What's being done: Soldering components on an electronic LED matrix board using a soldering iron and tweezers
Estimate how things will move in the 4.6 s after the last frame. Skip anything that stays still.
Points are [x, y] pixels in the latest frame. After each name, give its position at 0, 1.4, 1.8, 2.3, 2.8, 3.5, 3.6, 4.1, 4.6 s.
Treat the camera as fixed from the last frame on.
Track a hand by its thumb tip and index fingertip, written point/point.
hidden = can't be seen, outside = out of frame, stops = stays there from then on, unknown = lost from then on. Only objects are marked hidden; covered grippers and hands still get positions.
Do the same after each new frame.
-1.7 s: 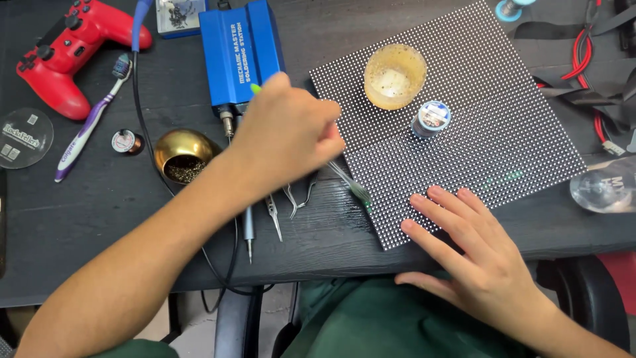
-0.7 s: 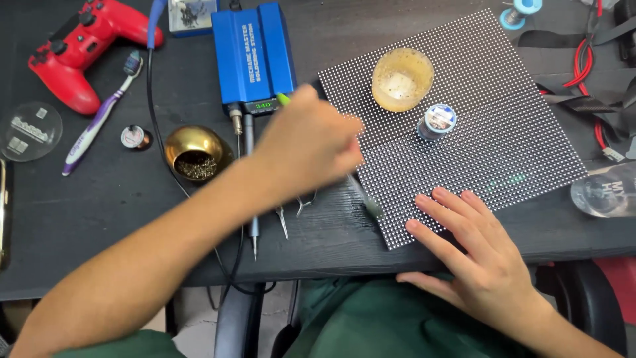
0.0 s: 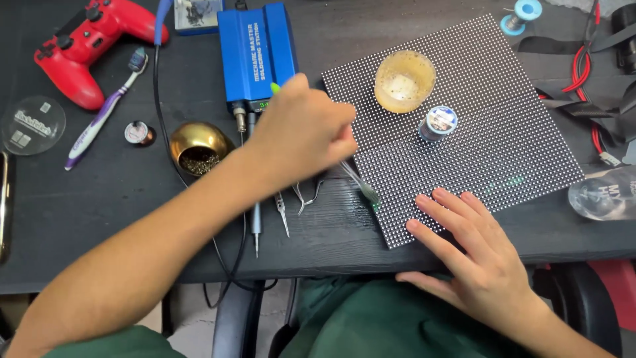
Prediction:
green and clear toothbrush: [329, 148] [326, 146] [327, 171] [238, 149] [273, 171] stops
black curved tweezers: [321, 181] [321, 181] [321, 181] [321, 181] [325, 165] [365, 134] [355, 146] [358, 161] [362, 162]
left hand: [350, 141]/[334, 155] [342, 130]/[325, 145] [338, 166]/[285, 158] [265, 147]/[262, 111] [336, 177]/[312, 165] [362, 180]/[355, 169] [387, 187]/[365, 172] [377, 179]/[374, 170] [385, 177]/[393, 176]

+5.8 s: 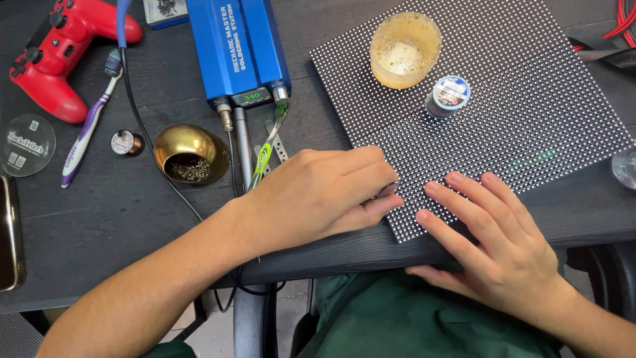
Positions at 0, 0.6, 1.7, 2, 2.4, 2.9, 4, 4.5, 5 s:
black curved tweezers: [386, 190] [366, 182] [368, 163] [379, 155] [374, 172] [375, 169] [378, 175] [385, 181] [403, 190]
left hand: [397, 199]/[384, 187] [367, 191]/[372, 185] [385, 193]/[374, 179] [380, 190]/[396, 123] [382, 195]/[376, 175] [381, 190]/[372, 173] [386, 197]/[378, 180] [392, 200]/[379, 193] [403, 199]/[393, 196]

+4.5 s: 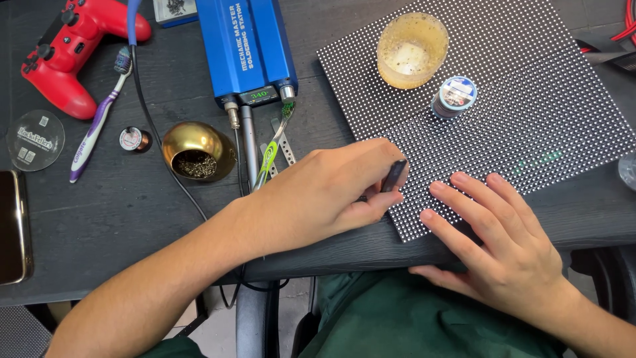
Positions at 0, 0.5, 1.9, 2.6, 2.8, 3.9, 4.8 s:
black curved tweezers: [393, 179] [410, 187] [363, 198] [368, 193] [372, 191] [354, 191] [337, 198]
left hand: [398, 198]/[385, 191] [409, 197]/[399, 194] [369, 212]/[360, 202] [365, 207]/[364, 192] [366, 209]/[367, 195] [357, 210]/[348, 199] [341, 207]/[338, 197]
right hand: [409, 263]/[424, 211] [411, 264]/[424, 213] [396, 269]/[411, 217] [392, 267]/[406, 218] [391, 267]/[405, 216] stops

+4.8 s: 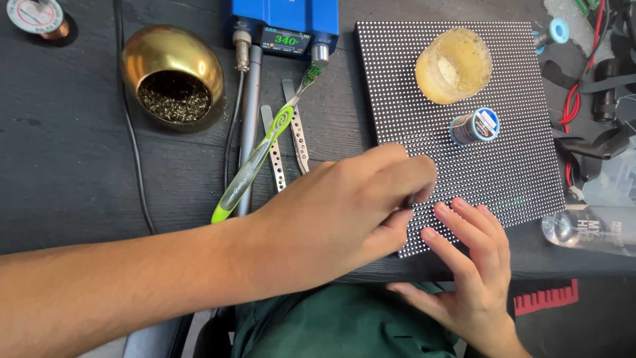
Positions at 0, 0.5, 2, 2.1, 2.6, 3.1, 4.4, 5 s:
black curved tweezers: [407, 202] [378, 201] [376, 203] [376, 204] [376, 202] [376, 202] [375, 212] [372, 213]
left hand: [405, 213]/[414, 201] [373, 212]/[387, 203] [373, 217]/[386, 204] [375, 217]/[385, 206] [374, 217]/[384, 203] [376, 217]/[384, 202] [374, 220]/[387, 210] [376, 223]/[386, 212]

